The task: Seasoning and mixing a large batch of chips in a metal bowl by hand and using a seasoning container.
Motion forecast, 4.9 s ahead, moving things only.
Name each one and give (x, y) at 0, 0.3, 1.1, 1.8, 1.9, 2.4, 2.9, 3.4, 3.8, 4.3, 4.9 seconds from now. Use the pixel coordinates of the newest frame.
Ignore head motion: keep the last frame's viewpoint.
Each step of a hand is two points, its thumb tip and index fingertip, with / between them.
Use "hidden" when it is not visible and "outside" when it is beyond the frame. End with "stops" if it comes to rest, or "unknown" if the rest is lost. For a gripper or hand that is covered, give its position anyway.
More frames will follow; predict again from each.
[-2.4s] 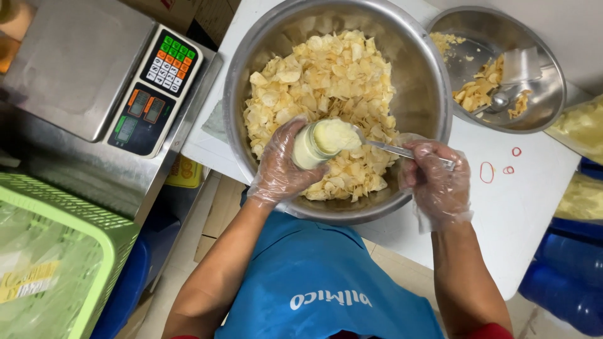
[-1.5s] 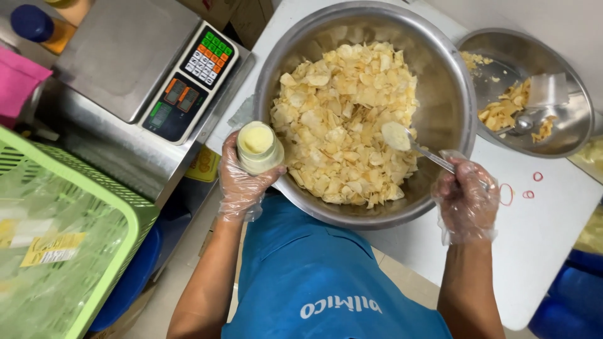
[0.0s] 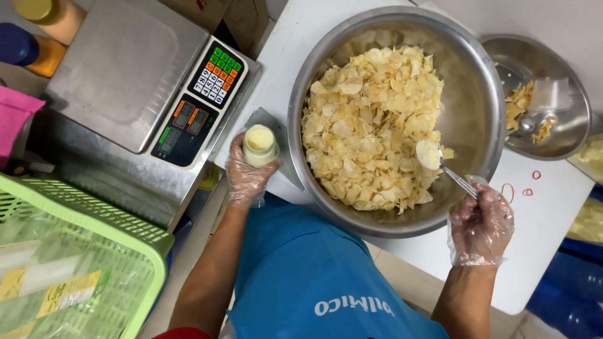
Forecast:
small seasoning jar: (260, 146) (255, 155) (252, 150) (274, 98) stops
metal spoon: (450, 173) (447, 173) (441, 171) (434, 174) (428, 168) (372, 147) (373, 155) (375, 135) (352, 131) (346, 155) (322, 160)
left hand: (281, 161)/(249, 134) (273, 168)/(247, 143) (271, 162)/(242, 136) (287, 116)/(262, 86) (280, 121)/(256, 95) (390, 156)/(382, 160) (375, 163)/(378, 169) (356, 161)/(349, 168) (348, 152)/(345, 167) (340, 167)/(340, 183) (317, 176)/(322, 183)
right hand: (487, 193)/(477, 193) (483, 196)/(473, 193) (478, 191)/(470, 189) (467, 195)/(459, 188) (459, 191)/(452, 184) (399, 171)/(395, 162) (410, 165)/(393, 162) (409, 128)/(397, 132) (400, 154)/(400, 147) (440, 119)/(447, 97) (446, 128)/(458, 123)

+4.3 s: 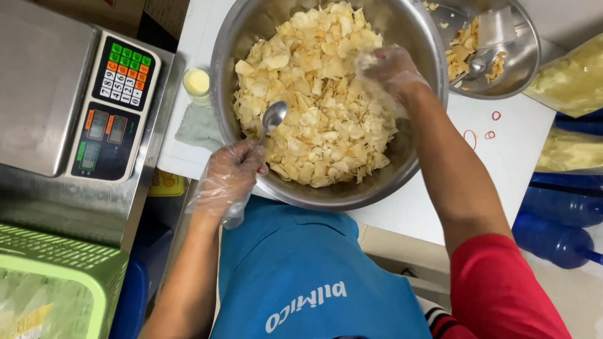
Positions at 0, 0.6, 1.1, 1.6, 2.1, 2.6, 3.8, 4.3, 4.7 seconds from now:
metal spoon: (265, 134) (247, 144) (235, 136) (211, 129) (223, 126) (221, 133) (235, 143) (189, 77) (205, 66)
pile of yellow chips: (316, 94) (316, 94) (316, 94) (316, 94) (316, 94) (316, 94) (335, 85) (339, 81) (339, 81)
left hand: (262, 148)/(265, 165) (246, 161)/(253, 168) (233, 158)/(241, 152) (206, 155)/(214, 149) (212, 149)/(221, 145) (215, 161)/(222, 153) (232, 168)/(238, 164) (179, 96)/(184, 97) (201, 88)/(201, 100)
right hand: (365, 76)/(372, 51) (386, 84)/(399, 77) (277, 104)/(279, 95) (344, 69)/(349, 55) (274, 150)/(265, 140) (367, 104)/(383, 83) (366, 123)/(374, 96) (359, 142)/(382, 118) (353, 144)/(372, 132)

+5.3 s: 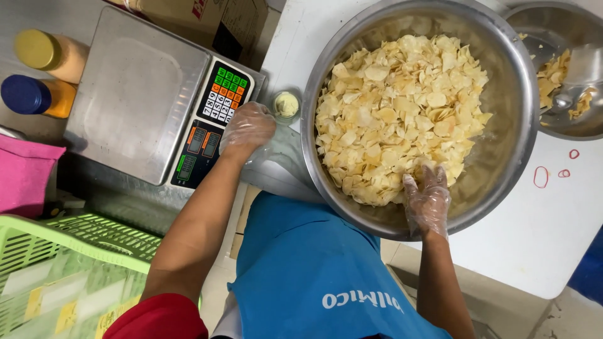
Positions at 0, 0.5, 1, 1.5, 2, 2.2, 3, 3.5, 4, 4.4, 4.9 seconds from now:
metal spoon: (278, 110) (277, 111) (274, 112) (271, 115) (269, 119) (288, 126) (348, 134) (327, 159) (337, 157) (323, 155) (346, 142)
left hand: (267, 119)/(273, 124) (257, 113)/(265, 119) (257, 116)/(266, 118) (257, 125)/(264, 122) (252, 133)/(259, 128) (268, 143)/(277, 135) (319, 166)/(328, 155) (301, 183)/(309, 171) (315, 179)/(319, 169) (303, 183)/(308, 171) (327, 163)/(332, 156)
right hand: (404, 178)/(423, 168) (406, 176)/(424, 167) (408, 176)/(425, 166) (408, 174)/(426, 164) (418, 164)/(435, 157) (404, 143)/(403, 139) (370, 124)/(371, 110) (386, 156)/(390, 137) (413, 188)/(412, 187) (395, 72)/(397, 66) (438, 167)/(431, 169)

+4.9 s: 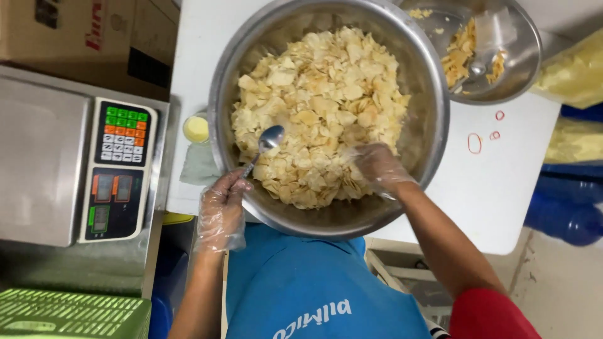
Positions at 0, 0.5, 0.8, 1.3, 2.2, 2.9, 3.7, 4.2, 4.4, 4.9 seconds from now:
metal spoon: (258, 155) (241, 140) (238, 139) (239, 140) (238, 138) (237, 136) (236, 136) (235, 138) (235, 138) (194, 164)
pile of yellow chips: (318, 116) (314, 116) (312, 117) (313, 121) (322, 119) (322, 119) (312, 124) (309, 131) (306, 129) (312, 127)
left hand: (242, 181)/(247, 172) (234, 169)/(238, 164) (232, 167)/(234, 161) (233, 166)/(234, 160) (233, 170)/(234, 163) (235, 168)/(237, 162) (235, 166)/(235, 161) (234, 167)/(236, 162) (231, 167)/(233, 162) (191, 198)/(194, 189)
right hand: (362, 159)/(357, 161) (397, 106)/(388, 129) (352, 112)/(340, 123) (348, 146)/(352, 158) (290, 167)/(292, 146) (386, 88)/(395, 80) (341, 114)/(343, 97) (356, 105)/(359, 117) (351, 121)/(350, 129) (306, 156)/(307, 127)

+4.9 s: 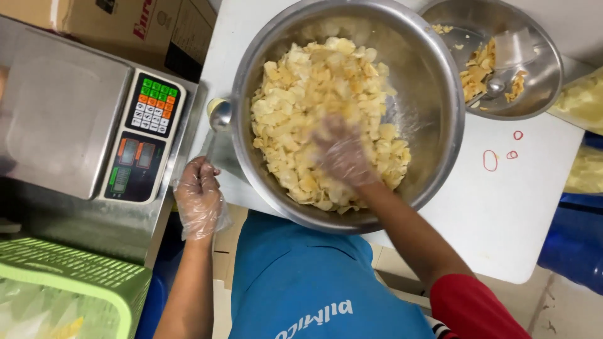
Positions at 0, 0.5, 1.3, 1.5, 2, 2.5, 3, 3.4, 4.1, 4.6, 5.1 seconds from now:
metal spoon: (213, 135) (195, 121) (210, 108) (212, 111) (207, 112) (202, 116) (183, 117) (208, 125) (302, 131) (254, 163) (188, 148)
left hand: (206, 166)/(209, 159) (187, 147)/(190, 144) (201, 121)/(201, 126) (202, 123)/(200, 133) (194, 109)/(203, 118) (190, 118)/(198, 119) (167, 127)/(180, 129) (189, 137)/(200, 137) (261, 160)/(268, 161) (228, 188)/(232, 174) (182, 171)/(183, 164)
right hand: (318, 150)/(322, 122) (341, 140)/(367, 121) (329, 159)/(345, 145) (331, 158)/(346, 145) (331, 155)/(346, 143) (333, 155)/(348, 142) (340, 147)/(352, 137) (333, 131)/(330, 131) (359, 103)/(365, 95) (436, 77)/(436, 59) (394, 175)/(380, 165)

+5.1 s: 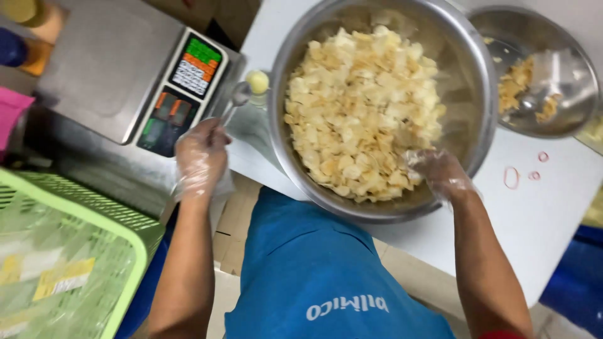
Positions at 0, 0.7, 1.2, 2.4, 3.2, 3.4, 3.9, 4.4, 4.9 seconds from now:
small seasoning jar: (257, 86) (257, 86) (261, 84) outside stops
metal spoon: (233, 106) (250, 74) (259, 80) outside stops
large steel mixing bowl: (383, 105) (383, 105) (383, 105) (383, 105) (383, 105) (383, 105) (383, 105) (376, 110) (374, 123)
pile of yellow chips: (363, 113) (363, 113) (363, 113) (363, 113) (363, 113) (363, 113) (363, 113) (365, 115) (376, 116)
left hand: (221, 128)/(223, 123) (263, 91)/(250, 75) (273, 97)/(261, 66) outside (272, 124)/(254, 109) (265, 133)/(251, 123) (270, 119)/(267, 118) (257, 107)/(249, 104) (237, 97)/(237, 91)
right hand: (421, 170)/(406, 161) (388, 170)/(393, 158) (377, 143)/(388, 137) (407, 72)/(397, 75) (421, 125)/(424, 137) (424, 141)/(420, 136) (421, 140)/(420, 142) (491, 114)/(475, 131) (508, 160)/(488, 165)

